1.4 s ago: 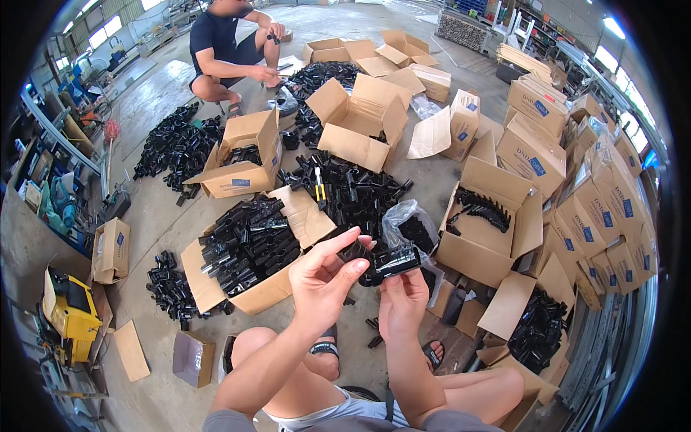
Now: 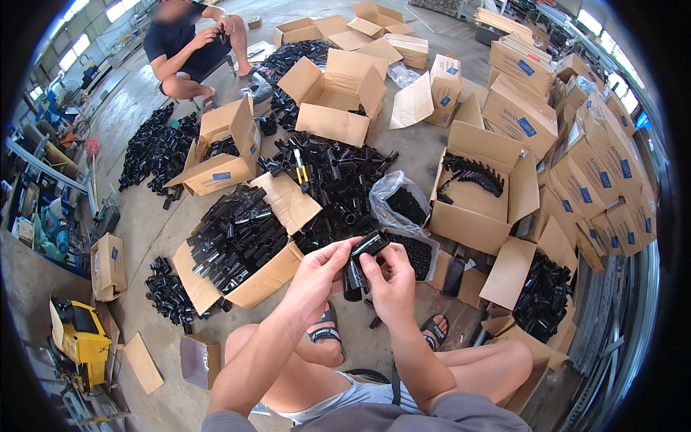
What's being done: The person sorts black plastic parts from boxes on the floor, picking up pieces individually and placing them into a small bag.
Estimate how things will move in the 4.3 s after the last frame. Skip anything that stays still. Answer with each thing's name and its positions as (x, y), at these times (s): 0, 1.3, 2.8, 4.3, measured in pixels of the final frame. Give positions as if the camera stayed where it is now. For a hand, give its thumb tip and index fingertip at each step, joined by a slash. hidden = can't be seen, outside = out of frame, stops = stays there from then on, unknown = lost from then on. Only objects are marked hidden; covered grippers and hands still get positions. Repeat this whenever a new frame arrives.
black angled pipe joint: (363, 257) (333, 227) (343, 224) (330, 219)
left hand: (347, 244)/(362, 241) (313, 220)/(318, 207) (335, 240)/(331, 218) (320, 231)/(316, 212)
right hand: (365, 258)/(368, 248) (407, 250)/(405, 251) (349, 246)/(349, 235) (339, 237)/(342, 225)

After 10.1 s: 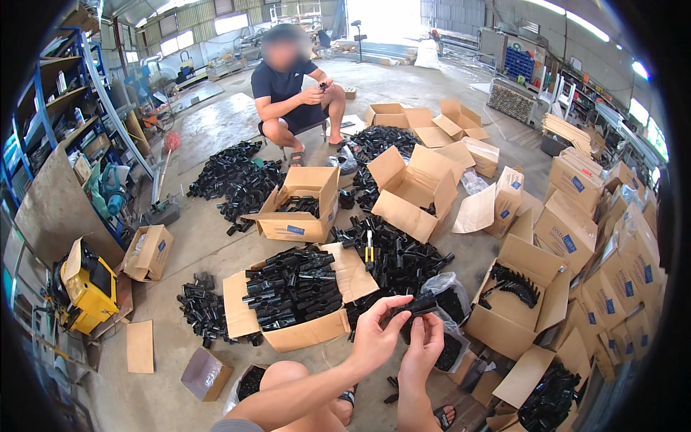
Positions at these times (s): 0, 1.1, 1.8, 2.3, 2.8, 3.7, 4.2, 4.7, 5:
black angled pipe joint: (418, 308) (437, 321) (439, 319) (441, 323) (433, 325) (406, 369) (407, 362) (409, 356) (412, 346)
left hand: (407, 313)/(410, 297) (426, 345)/(426, 332) (429, 344)/(433, 329) (426, 346)/(426, 328) (420, 348)/(422, 331) (379, 376)/(383, 369) (393, 362)/(389, 360) (395, 357)/(392, 352) (390, 349)/(389, 346)
right hand: (419, 319)/(420, 312) (451, 319)/(449, 319) (458, 326)/(459, 312) (452, 329)/(457, 315) (452, 326)/(452, 316) (456, 314)/(457, 315) (441, 310)/(449, 304) (457, 306)/(458, 302) (453, 302)/(455, 297)

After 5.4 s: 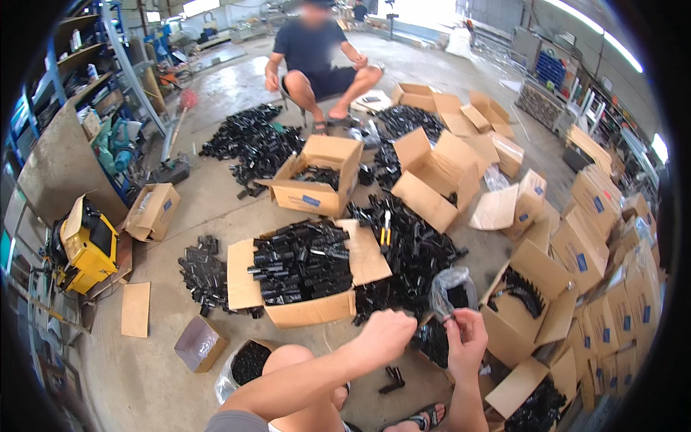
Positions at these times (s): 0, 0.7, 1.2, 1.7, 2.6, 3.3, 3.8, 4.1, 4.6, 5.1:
black angled pipe joint: (421, 337) (420, 330) (419, 333) (426, 339) (442, 331) (438, 298) (437, 287) (434, 285) (427, 290) (432, 287)
left hand: (400, 338)/(401, 332) (399, 335)/(403, 325) (398, 336)/(401, 327) (410, 343)/(415, 329) (428, 339)/(446, 317) (424, 302)/(434, 308) (423, 298)/(435, 300) (419, 297)/(430, 300) (417, 299)/(427, 298) (419, 301)/(423, 290)
right hand: (451, 321)/(458, 313) (427, 330)/(430, 327) (420, 334)/(422, 331) (424, 343)/(429, 335) (436, 340)/(438, 329) (458, 323)/(451, 330) (429, 355)/(434, 354) (428, 355)/(433, 355) (447, 316)/(447, 310) (434, 303)/(437, 297)

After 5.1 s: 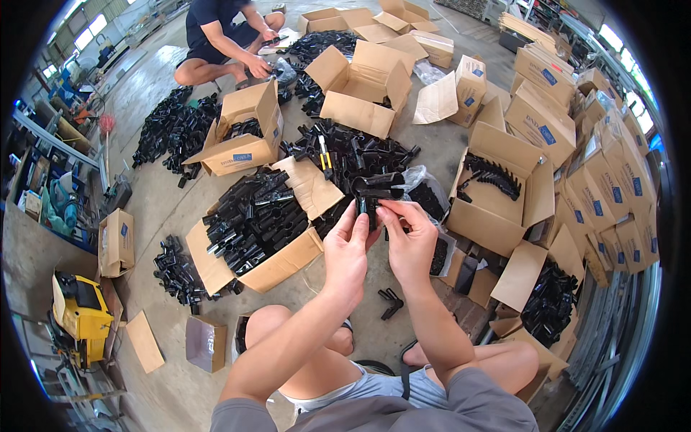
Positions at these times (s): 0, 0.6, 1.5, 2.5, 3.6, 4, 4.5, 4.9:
left hand: (364, 214)/(367, 201) (361, 214)/(353, 196) (367, 215)/(359, 194) (364, 219)/(354, 195) (361, 218)/(351, 196) stops

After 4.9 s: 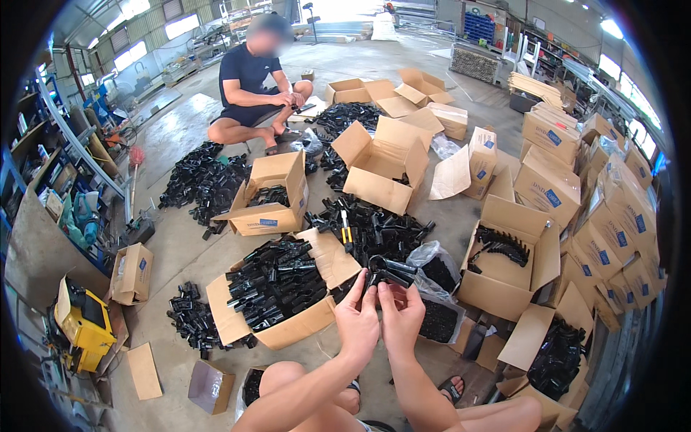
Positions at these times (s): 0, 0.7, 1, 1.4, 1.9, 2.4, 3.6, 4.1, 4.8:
black angled pipe joint: (388, 271) (388, 272) (390, 272) (389, 273) (405, 281) (413, 287) (533, 334) hidden hidden
left hand: (374, 288)/(367, 269) (372, 289)/(367, 271) (375, 289)/(367, 270) (374, 290)/(367, 272) (392, 297)/(382, 277) (402, 302)/(394, 285) (437, 375)/(448, 340) (437, 355)/(445, 330) (397, 314)/(400, 303)
right hand: (383, 285)/(387, 284) (384, 286)/(388, 280) (384, 286)/(389, 277) (385, 286)/(390, 278) (412, 281)/(410, 280) (424, 283)/(417, 287) (528, 330)/(530, 324) (521, 389)/(530, 381) (547, 412)/(550, 413)

